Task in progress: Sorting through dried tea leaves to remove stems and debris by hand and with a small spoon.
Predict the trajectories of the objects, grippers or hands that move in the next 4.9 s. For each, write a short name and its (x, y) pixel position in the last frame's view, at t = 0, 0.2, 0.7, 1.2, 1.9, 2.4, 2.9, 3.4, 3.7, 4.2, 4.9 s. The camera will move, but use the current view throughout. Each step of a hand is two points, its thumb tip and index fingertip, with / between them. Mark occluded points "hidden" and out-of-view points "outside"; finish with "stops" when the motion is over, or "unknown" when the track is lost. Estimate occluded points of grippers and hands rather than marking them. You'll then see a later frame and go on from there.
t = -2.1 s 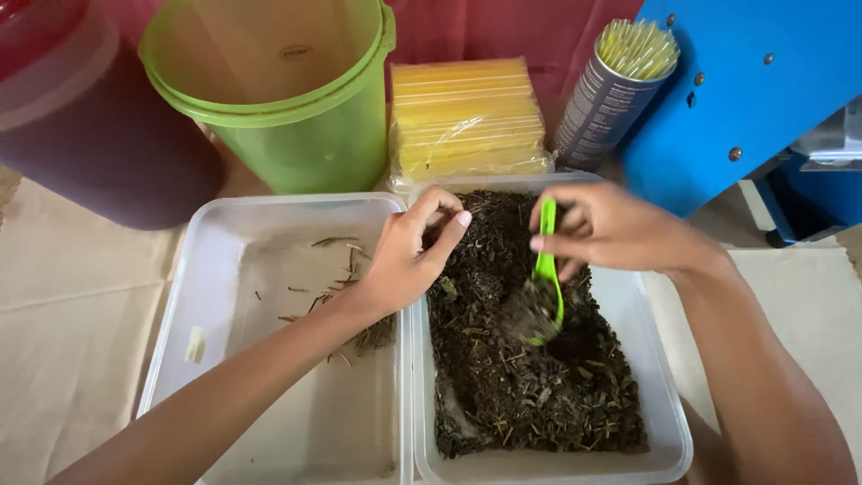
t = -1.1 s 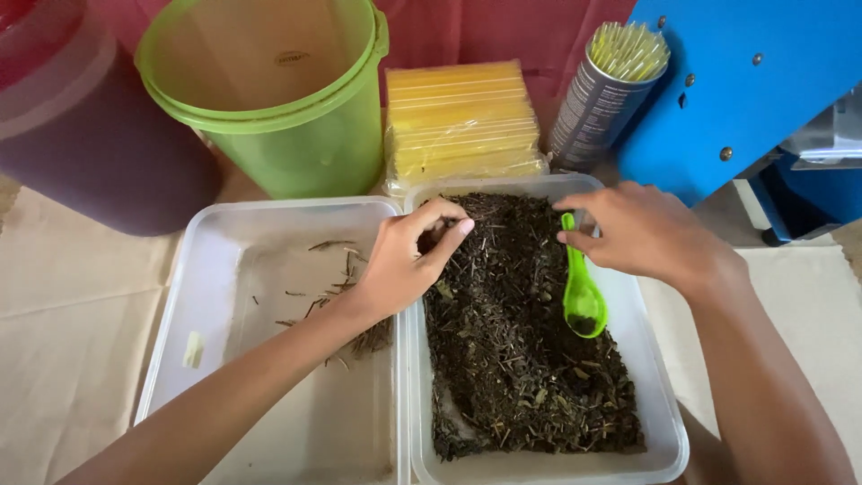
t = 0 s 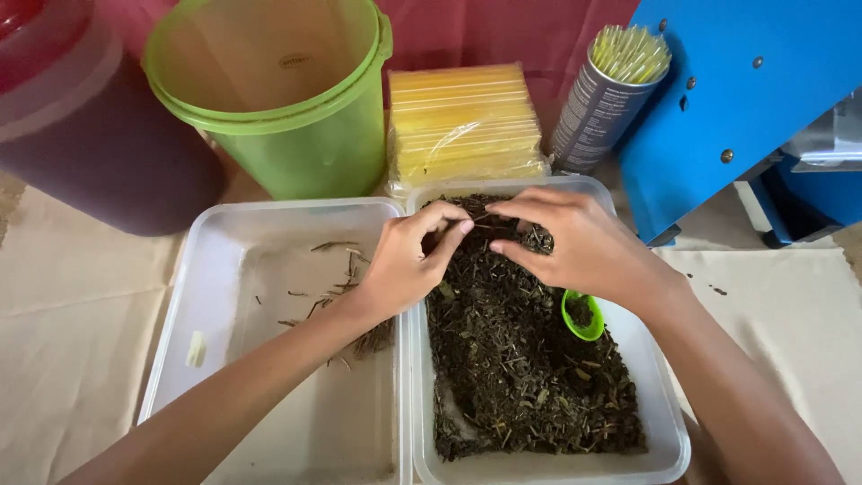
bunch of brown tea stems: (370, 333) (370, 333) (370, 333) (370, 333) (370, 333) (370, 333) (370, 333) (369, 314) (364, 296) (324, 256) (339, 318)
left hand: (467, 223)/(475, 224) (464, 219)/(470, 221) (464, 225)/(469, 220) (466, 227)/(470, 223) (476, 234)/(486, 232) (436, 247)/(439, 247) (351, 301)/(331, 302) (365, 334)/(383, 297) (363, 310)/(352, 306) (336, 279)/(341, 245) (324, 286)/(331, 254)
right hand: (502, 244)/(489, 214) (504, 241)/(495, 230) (543, 216)/(546, 212) (536, 224)/(514, 192) (500, 238)/(486, 237) (459, 246)/(451, 243) (361, 304)/(355, 298) (392, 285)/(381, 282) (377, 308)/(361, 285) (326, 309)/(312, 211) (350, 281)/(333, 252)

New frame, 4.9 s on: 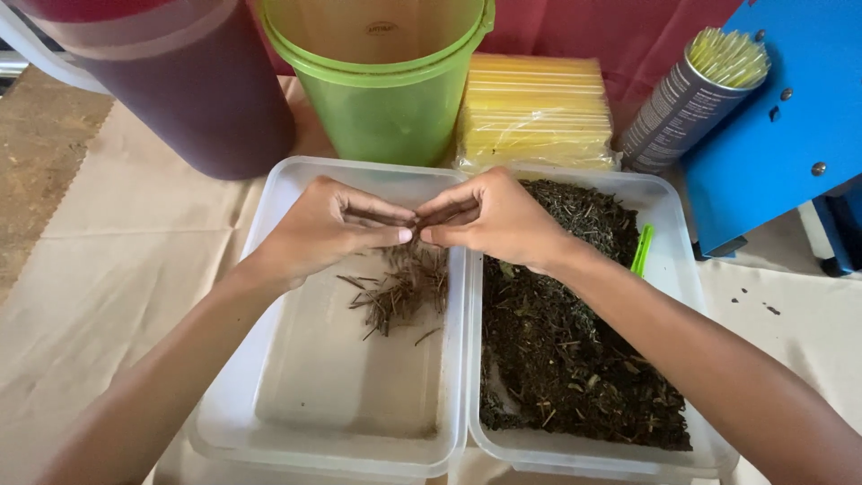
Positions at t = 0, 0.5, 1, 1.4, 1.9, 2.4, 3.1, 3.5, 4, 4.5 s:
small green plastic spoon: (640, 263) (640, 263) (640, 263) (640, 263) (677, 289) (674, 287) (690, 371) (644, 302) (672, 217) (745, 226)
bunch of brown tea stems: (405, 278) (423, 297) stops
left hand: (407, 241)/(412, 213) (451, 223)/(454, 212) (563, 219)/(568, 210) (585, 198)/(539, 233) (562, 198)/(508, 230) (567, 209)/(512, 242) (555, 206)/(507, 236) (546, 193)/(500, 223) stops
right hand: (429, 240)/(415, 211) (457, 233)/(448, 205) (575, 224)/(564, 209) (640, 258)/(652, 220) (651, 285)/(672, 255) (625, 314)/(590, 293) (656, 409)/(633, 413) (613, 320)/(593, 322) (644, 228)/(634, 219) (688, 212)/(657, 202)

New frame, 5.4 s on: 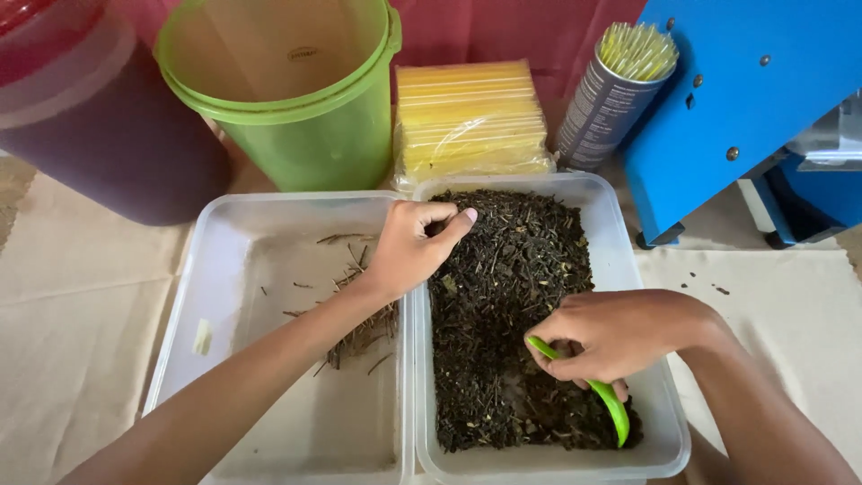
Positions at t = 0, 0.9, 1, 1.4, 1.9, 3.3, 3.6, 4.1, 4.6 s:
small green plastic spoon: (598, 385) (544, 253) (551, 247) (539, 201) (509, 238) (485, 327) (511, 263) (578, 191) (583, 216)
left hand: (475, 213)/(441, 254) (461, 204)/(429, 250) (460, 207)/(429, 251) (466, 206)/(428, 244) (466, 205)/(427, 244) (466, 205)/(432, 248) (465, 204)/(423, 242) (464, 206)/(424, 248) (466, 208)/(427, 248)
right hand: (540, 370)/(574, 379) (545, 223)/(539, 239) (552, 217)/(545, 227) (554, 234)/(533, 215) (542, 274)/(501, 256) (494, 336)/(474, 326) (520, 270)/(501, 253) (592, 191)/(587, 179) (585, 217)/(574, 200)

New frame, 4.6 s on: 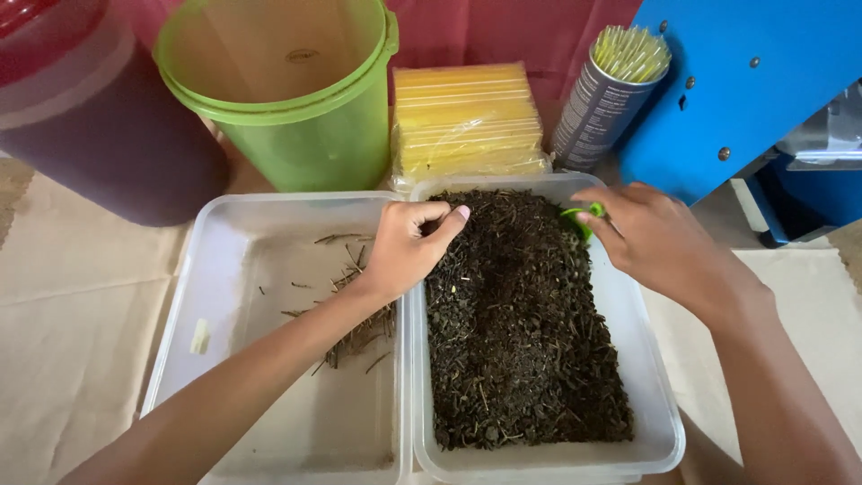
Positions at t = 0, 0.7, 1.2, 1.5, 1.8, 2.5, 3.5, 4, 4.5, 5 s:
small green plastic spoon: (582, 217) (564, 215) (569, 208) (571, 197) (574, 213) (558, 216) (563, 219) (537, 212) stops
right hand: (584, 218)/(573, 202) (565, 218)/(555, 210) (590, 197)/(579, 194) (588, 208)/(568, 199) (590, 205)/(589, 196) (567, 206)/(560, 208) (559, 215)/(573, 138) (526, 251)/(511, 234) (515, 267)/(504, 261) (537, 256)/(518, 247)

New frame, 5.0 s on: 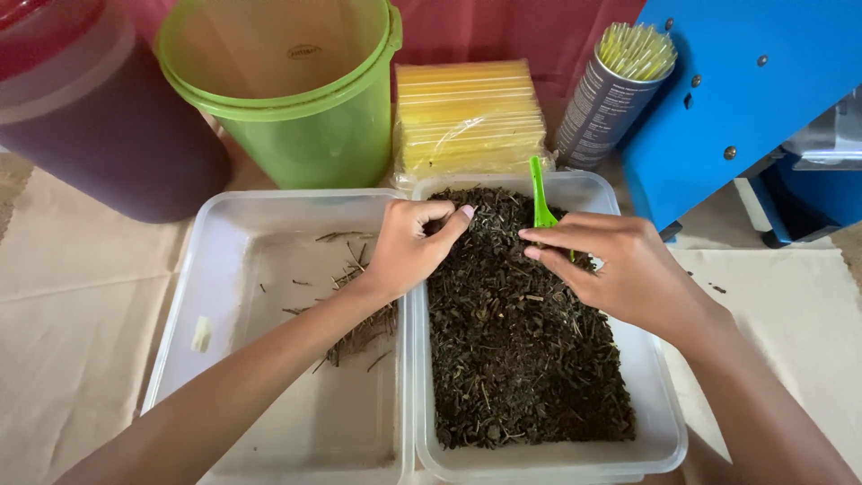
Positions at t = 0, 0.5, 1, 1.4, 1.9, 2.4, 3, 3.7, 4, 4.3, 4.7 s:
left hand: (468, 206)/(434, 252) (468, 207)/(435, 254) (466, 210)/(444, 253) (493, 245)/(503, 223) (483, 232)/(488, 223) (468, 209)/(479, 200) (470, 211)/(481, 204) (470, 213)/(483, 205) (470, 218)/(481, 210) (471, 215)/(480, 207) (477, 218)/(480, 212)
right hand: (541, 255)/(522, 246) (519, 283)/(512, 255) (537, 266)/(532, 268) (523, 242)/(522, 244) (505, 221)/(500, 228) (507, 285)/(509, 248) (541, 229)/(512, 226) (508, 230)/(506, 218) (514, 214)/(511, 201) (522, 202)/(514, 200) (515, 213)/(507, 206)

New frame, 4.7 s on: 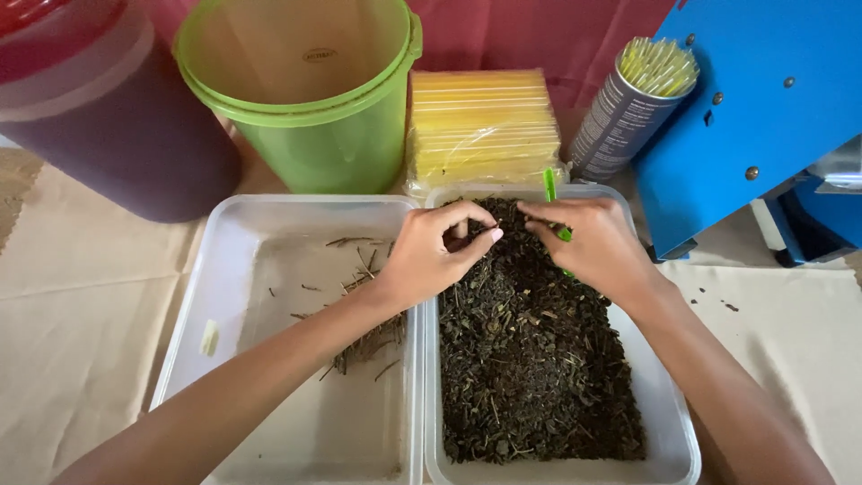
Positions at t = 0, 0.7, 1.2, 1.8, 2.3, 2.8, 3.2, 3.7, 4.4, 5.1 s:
left hand: (492, 230)/(495, 225) (489, 232)/(497, 229) (487, 232)/(497, 228) (488, 232)/(498, 229) (488, 228)/(494, 224) (481, 208)/(485, 207) (487, 222)/(489, 220) (498, 232)/(514, 215) (507, 245)/(512, 237) (498, 239)/(509, 233)
right hand: (530, 226)/(521, 218) (534, 220)/(511, 212) (527, 227)/(526, 221) (531, 223)/(527, 221) (525, 224)/(507, 205) (526, 228)/(519, 224) (537, 217)/(525, 215) (525, 237)/(511, 226) (517, 246)/(498, 239) (518, 237)/(507, 232)

